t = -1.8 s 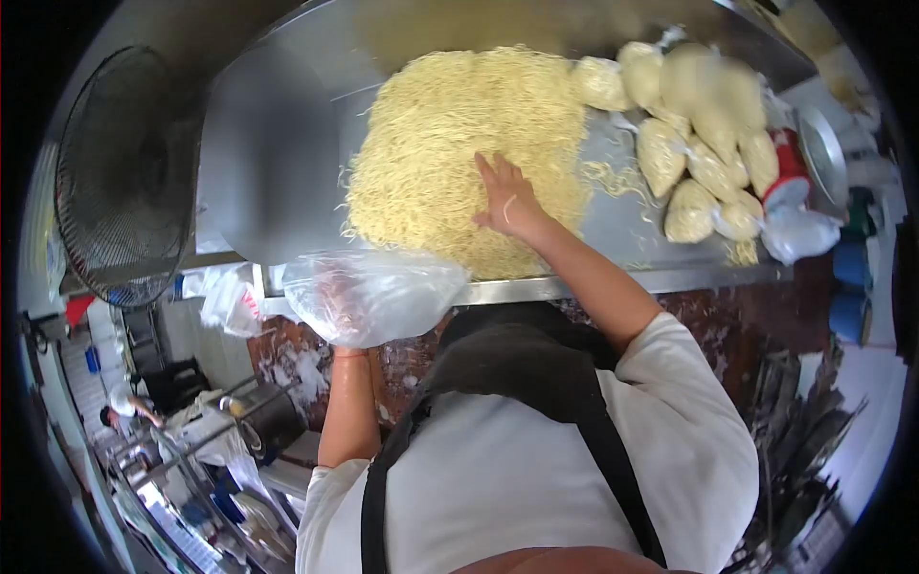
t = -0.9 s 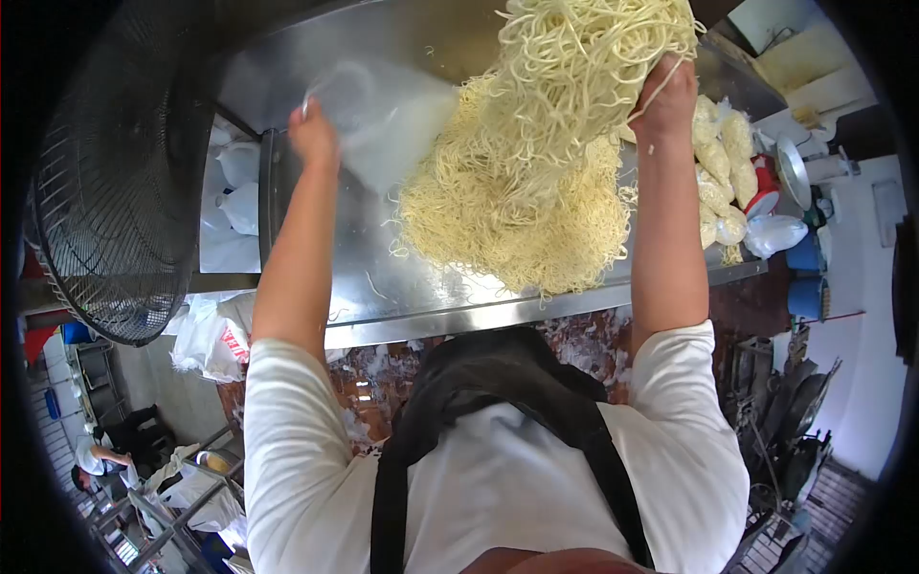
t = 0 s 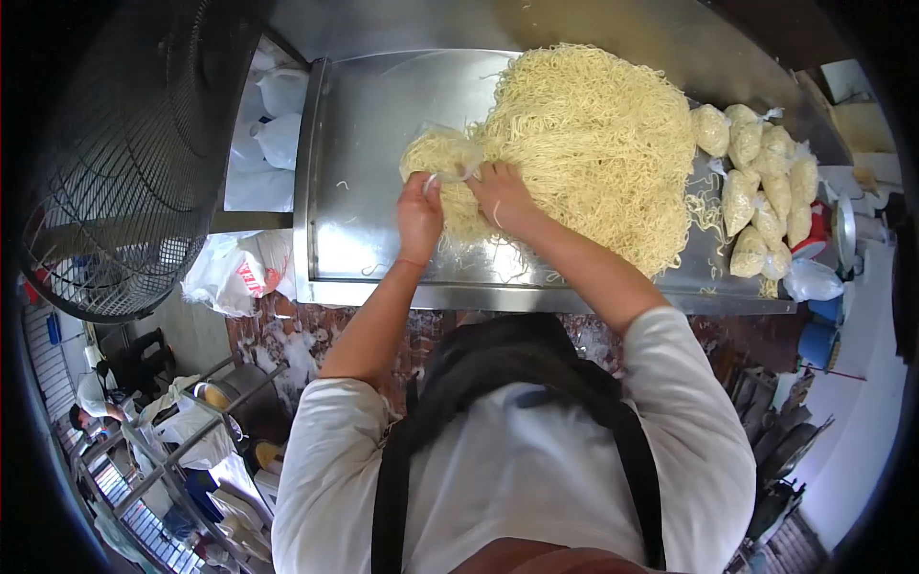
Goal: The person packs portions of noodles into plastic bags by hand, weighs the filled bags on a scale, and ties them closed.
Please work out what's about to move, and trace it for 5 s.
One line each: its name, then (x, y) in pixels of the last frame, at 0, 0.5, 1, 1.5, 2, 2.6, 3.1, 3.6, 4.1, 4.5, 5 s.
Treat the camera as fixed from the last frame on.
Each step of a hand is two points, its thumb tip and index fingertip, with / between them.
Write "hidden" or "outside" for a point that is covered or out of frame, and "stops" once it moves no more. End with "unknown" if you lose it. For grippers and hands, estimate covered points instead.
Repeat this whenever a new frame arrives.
clear plastic noodle bag: (439, 165) (434, 185) (378, 196) (396, 175) (421, 167) (402, 174) (410, 180) (423, 159) (432, 185) (436, 192) (427, 196)
handful of yellow noodles: (448, 184) (438, 185) (418, 170) (400, 175) (424, 177) (433, 185) (413, 180) (420, 183) (431, 186) (439, 190) (427, 190)
left hand: (436, 179)/(436, 183) (468, 195)/(469, 157) (374, 183)/(383, 149) (415, 222)/(404, 194) (401, 166)/(405, 171) (413, 190)/(406, 166) (394, 206)/(378, 194) (396, 174)/(398, 173) (395, 169)/(399, 172) (396, 170)/(402, 167) (415, 207)/(420, 200)
right hand: (487, 201)/(468, 166) (501, 202)/(490, 181) (550, 153)/(550, 135) (529, 182)/(508, 155) (415, 190)/(411, 179) (477, 209)/(474, 184) (546, 186)/(540, 144) (417, 175)/(410, 150) (415, 179)/(411, 167) (479, 193)/(480, 170) (536, 180)/(532, 166)

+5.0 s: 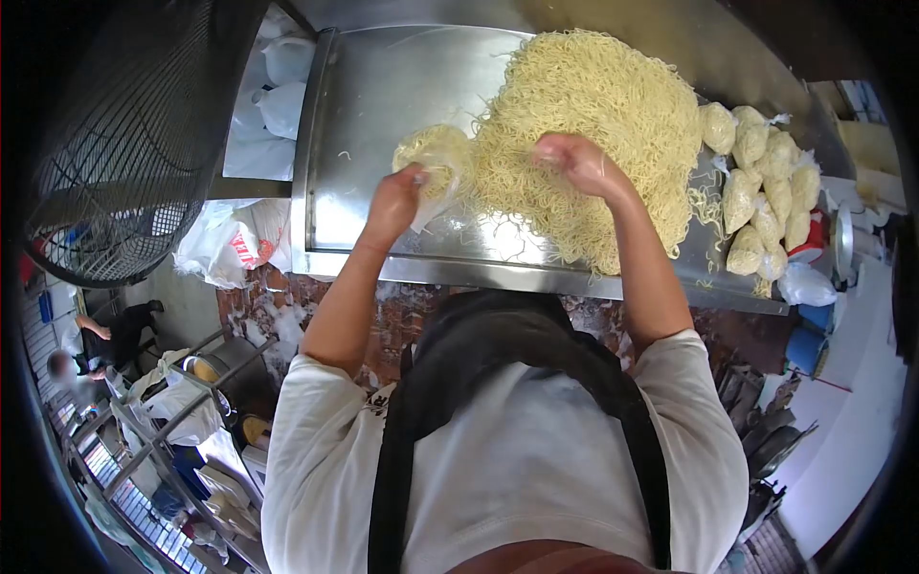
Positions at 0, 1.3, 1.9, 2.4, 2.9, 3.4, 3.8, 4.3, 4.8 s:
clear plastic noodle bag: (434, 168) (873, 275) (856, 265) (855, 269) (839, 278) (744, 282) (714, 265) (706, 264) (756, 264)
left hand: (421, 179)/(426, 172) (886, 257)/(881, 258) (872, 255)/(865, 247) (868, 261)/(865, 255) (855, 276)/(848, 275) (768, 257)/(765, 260) (727, 265)/(736, 245) (720, 262)/(718, 252) (767, 270)/(770, 286)
right hand: (545, 160)/(541, 146) (892, 305)/(899, 301) (802, 330)/(802, 322) (798, 332)/(798, 324) (828, 305)/(837, 300) (744, 296)/(766, 274) (737, 282)/(741, 259) (728, 259)/(722, 255) (761, 305)/(763, 296)

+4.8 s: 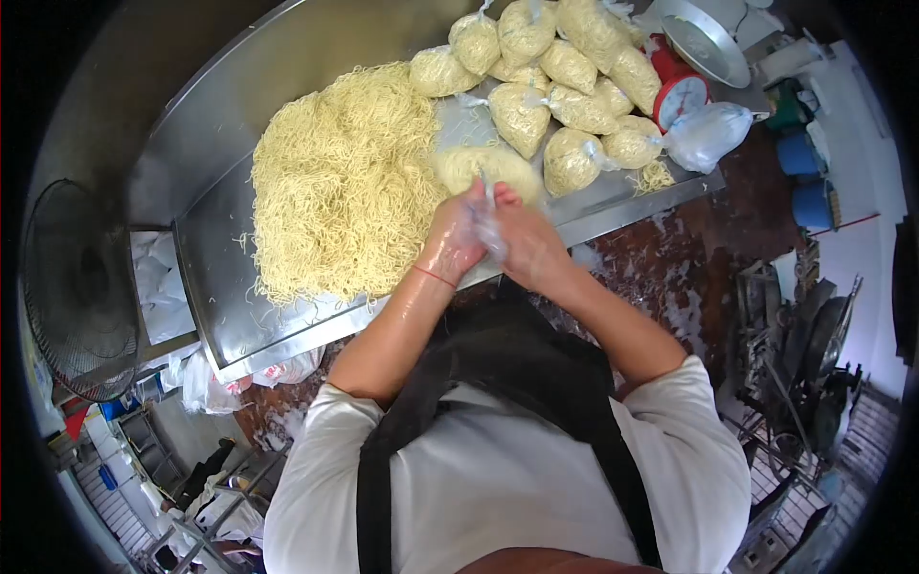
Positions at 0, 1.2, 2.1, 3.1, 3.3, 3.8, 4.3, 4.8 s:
clear plastic noodle bag: (488, 179) (501, 214) (596, 148) (590, 34) stops
clear plastic noodle bag: hidden hidden hidden (789, 130) (737, 135) (452, 176) (238, 326) (212, 317)
left hand: (480, 179)/(498, 194) (498, 208)/(500, 188) (629, 101)/(622, 107) (616, 164)/(611, 159) (611, 137)/(615, 150) (408, 177)/(410, 169) (201, 310)/(202, 306) (177, 298)/(179, 292)
right hand: (491, 229)/(487, 216) (502, 218)/(498, 206) (749, 123)/(763, 112) (820, 153)/(818, 147) (749, 159)/(731, 138) (509, 199)/(505, 198) (282, 217)/(259, 186) (218, 203)/(223, 166)

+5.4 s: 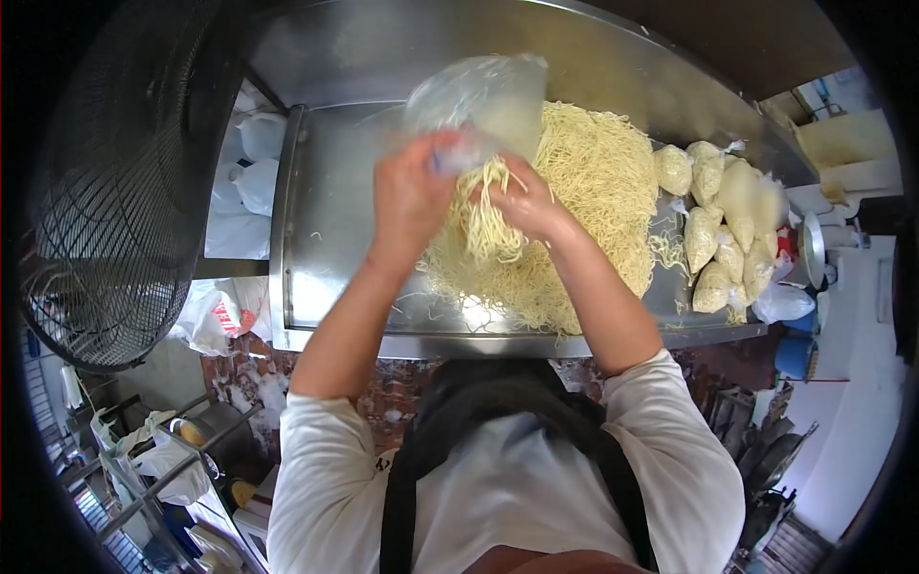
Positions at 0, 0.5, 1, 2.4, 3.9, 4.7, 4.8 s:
clear plastic noodle bag: (481, 108) (401, 186) (377, 199) (382, 208) (359, 263) (376, 225) (383, 223)
handful of yellow noodles: (488, 212) (412, 185) (385, 198) (389, 211) (400, 220) stops
left hand: (453, 162)/(458, 137) (400, 226)/(398, 211) (398, 231)/(398, 224) (386, 250)/(385, 226) (357, 246)/(353, 215) (386, 228)/(383, 229) (370, 219)/(375, 221)
right hand: (475, 182)/(469, 152) (460, 209)/(439, 180) (428, 231)/(412, 188) (560, 195)/(537, 170) (528, 194)/(519, 179) (424, 244)/(414, 214) (419, 237)/(407, 211)

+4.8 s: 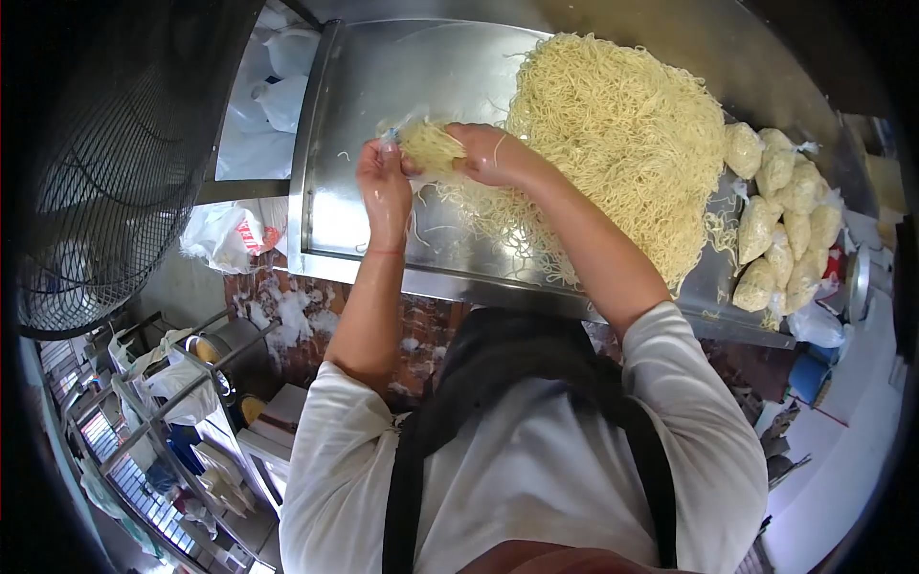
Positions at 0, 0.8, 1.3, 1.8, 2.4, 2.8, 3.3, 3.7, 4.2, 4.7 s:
clear plastic noodle bag: (414, 148) (425, 161) (419, 172) (421, 178) (421, 195) (571, 226) (857, 316) (877, 337) (873, 324) (872, 335)
handful of yellow noodles: (428, 148) (428, 160) (422, 174) (419, 175) (421, 189) (566, 219) hidden hidden hidden hidden
left hand: (398, 142)/(405, 144) (445, 186)/(443, 173) (404, 210)/(401, 191) (355, 185)/(368, 189) (382, 196)/(394, 202) (544, 175)/(556, 198) (882, 302)/(875, 301) (888, 312)/(886, 313) (892, 309)/(889, 297) (889, 320)/(885, 317)
right hand: (455, 167)/(445, 136) (468, 197)/(466, 190) (666, 97)/(650, 85) (467, 206)/(467, 173) (650, 119)/(663, 109) (617, 183)/(612, 162) (884, 303)/(882, 292) (858, 395)/(865, 388) (811, 396)/(814, 389) (816, 391)/(820, 384)

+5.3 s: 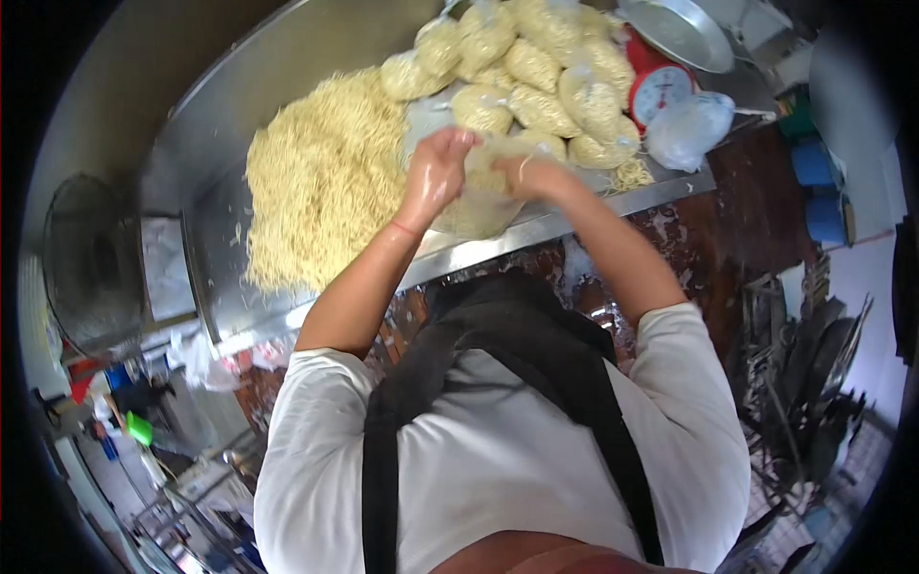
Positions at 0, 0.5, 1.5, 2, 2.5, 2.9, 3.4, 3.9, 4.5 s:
clear plastic noodle bag: (477, 187) (412, 225) (394, 230) (385, 233) (419, 219) (410, 224) (399, 212) (407, 209) (412, 207)
left hand: (465, 131)/(475, 144) (371, 210)/(386, 211) unknown
right hand: (504, 195)/(489, 173) (427, 218)/(426, 200) unknown

